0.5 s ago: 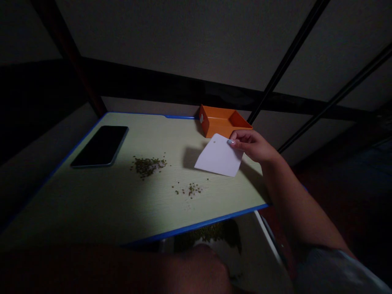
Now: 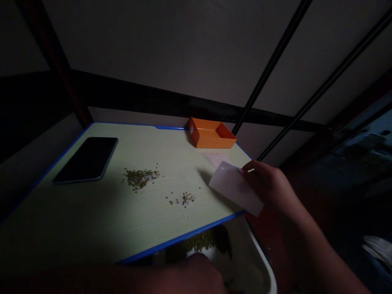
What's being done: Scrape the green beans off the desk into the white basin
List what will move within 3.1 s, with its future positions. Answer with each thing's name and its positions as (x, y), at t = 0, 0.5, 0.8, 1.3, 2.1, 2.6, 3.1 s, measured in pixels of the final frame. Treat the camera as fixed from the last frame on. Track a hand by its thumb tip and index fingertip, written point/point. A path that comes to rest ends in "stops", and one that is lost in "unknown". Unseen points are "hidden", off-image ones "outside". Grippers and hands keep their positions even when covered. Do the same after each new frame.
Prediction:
white plastic scraper card: (235, 187) (220, 189) (222, 211) (214, 221) (199, 201) (208, 165) (215, 197)
white basin: (215, 256) (214, 253) (214, 250) (210, 252) (208, 247) (211, 249) (213, 251)
right hand: (241, 174)/(242, 178) (227, 175)/(228, 179) (241, 217)/(237, 220) (229, 245)/(219, 232) (209, 217)/(201, 203) (212, 171)/(211, 171) (232, 209)/(225, 201)

